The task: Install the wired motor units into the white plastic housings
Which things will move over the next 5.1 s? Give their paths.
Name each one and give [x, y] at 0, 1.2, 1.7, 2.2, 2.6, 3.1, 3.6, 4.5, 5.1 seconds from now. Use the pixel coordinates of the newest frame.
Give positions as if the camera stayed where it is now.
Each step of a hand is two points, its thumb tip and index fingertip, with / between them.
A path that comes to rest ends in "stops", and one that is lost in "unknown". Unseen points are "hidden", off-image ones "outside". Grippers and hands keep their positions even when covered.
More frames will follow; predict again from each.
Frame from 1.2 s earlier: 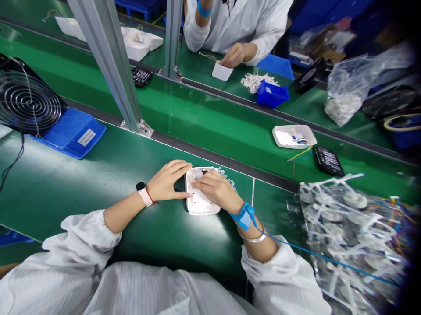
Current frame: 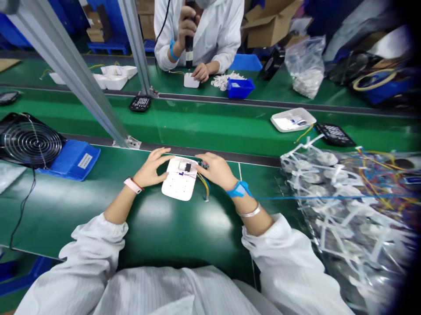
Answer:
white plastic housing with wired motor: [180, 179] [173, 177] [183, 181] [192, 178] [189, 167] [199, 175] [188, 140] [202, 94] [203, 91]
left hand: [172, 173]/[176, 158] [164, 170]/[165, 171] [168, 165]/[166, 147] [176, 163]/[174, 139] [183, 167]/[185, 149] [179, 182]/[190, 167] [170, 145]/[163, 129] [178, 153]/[172, 140] [178, 152]/[173, 140]
right hand: [194, 164]/[194, 157] [188, 166]/[184, 164] [218, 176]/[216, 142] [212, 177]/[213, 144] [204, 178]/[209, 140] [195, 182]/[195, 156] [198, 129]/[201, 133] [201, 90]/[202, 92] unknown

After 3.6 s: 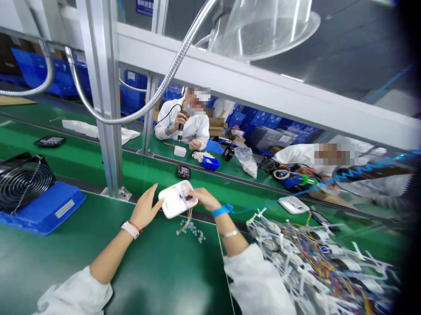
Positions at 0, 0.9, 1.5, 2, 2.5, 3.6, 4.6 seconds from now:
white plastic housing with wired motor: [178, 199] [188, 163] [189, 160] stops
left hand: [163, 201]/[159, 186] [165, 209]/[161, 195] [166, 208]/[163, 195] unknown
right hand: [187, 192]/[188, 194] [188, 161]/[188, 162] unknown

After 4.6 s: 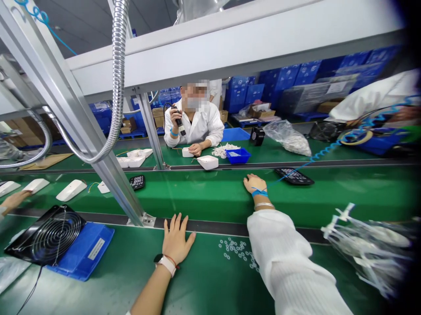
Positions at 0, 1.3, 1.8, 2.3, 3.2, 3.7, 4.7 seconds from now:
white plastic housing with wired motor: [208, 162] [208, 162] [208, 162] [208, 162] [208, 162] [207, 162] [234, 221]
white plastic housing with wired motor: [104, 186] [104, 186] [104, 186] [104, 186] [104, 186] [104, 186] [173, 182]

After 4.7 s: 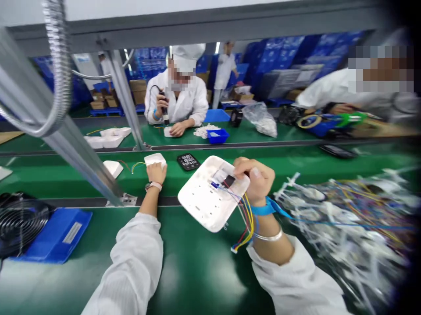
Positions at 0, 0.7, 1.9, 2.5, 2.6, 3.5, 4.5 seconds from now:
white plastic housing with wired motor: [213, 192] [245, 238] [220, 258] [213, 253] [210, 248] [185, 160] [176, 130]
white plastic housing with wired motor: [155, 161] [158, 177] [127, 291] [121, 281] [122, 277] [129, 267] [161, 172]
empty white plastic housing: [113, 168] [113, 168] [113, 168] [113, 168] [113, 168] [113, 168] [187, 170]
left hand: [166, 165]/[163, 165] [125, 152]/[137, 175] [110, 171]/[143, 185] [112, 163]/[144, 179] [109, 166]/[143, 181] [67, 219]/[111, 226] [152, 156]/[152, 165]
right hand: [252, 169]/[235, 176] [340, 237]/[278, 218] [242, 237]/[221, 233] [246, 222]/[222, 219] [243, 223]/[222, 216] [224, 136]/[214, 150] [195, 171]/[196, 169]

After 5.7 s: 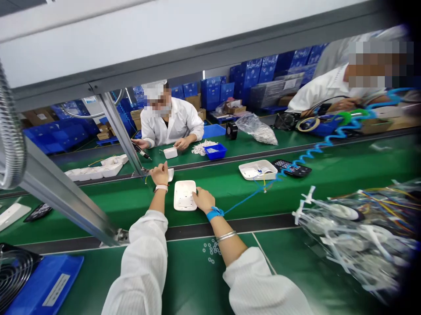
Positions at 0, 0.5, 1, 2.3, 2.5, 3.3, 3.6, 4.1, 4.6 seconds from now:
white plastic housing with wired motor: [166, 174] [164, 168] [161, 170] [157, 168] stops
left hand: [166, 163]/[166, 169] [167, 159]/[166, 166] [168, 162]/[165, 167] [168, 180]/[165, 176] [171, 199]/[170, 193] [164, 233]/[164, 226] [163, 233]/[164, 227] [163, 234]/[165, 230] [164, 234]/[165, 232]

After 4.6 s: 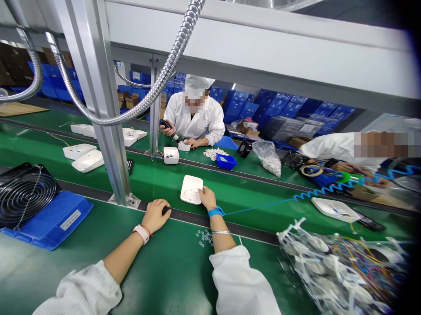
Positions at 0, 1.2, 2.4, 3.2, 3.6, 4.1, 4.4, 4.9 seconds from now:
empty white plastic housing: [192, 190] [192, 188] [193, 186] [185, 202] [134, 266] [111, 247] stops
empty white plastic housing: [88, 161] [88, 161] [137, 171] [162, 195] [105, 246] [74, 238] stops
left hand: [169, 210]/[170, 208] [170, 210]/[170, 208] [148, 173]/[147, 171] [175, 190]/[174, 189] [131, 240]/[130, 242] [108, 226]/[108, 215] [198, 256]/[201, 244] [197, 244]/[202, 233]
right hand: [199, 189]/[199, 190] [200, 189]/[201, 190] [202, 188]/[200, 188] [200, 199]/[202, 185] [202, 199]/[200, 193] [211, 217]/[208, 213] stops

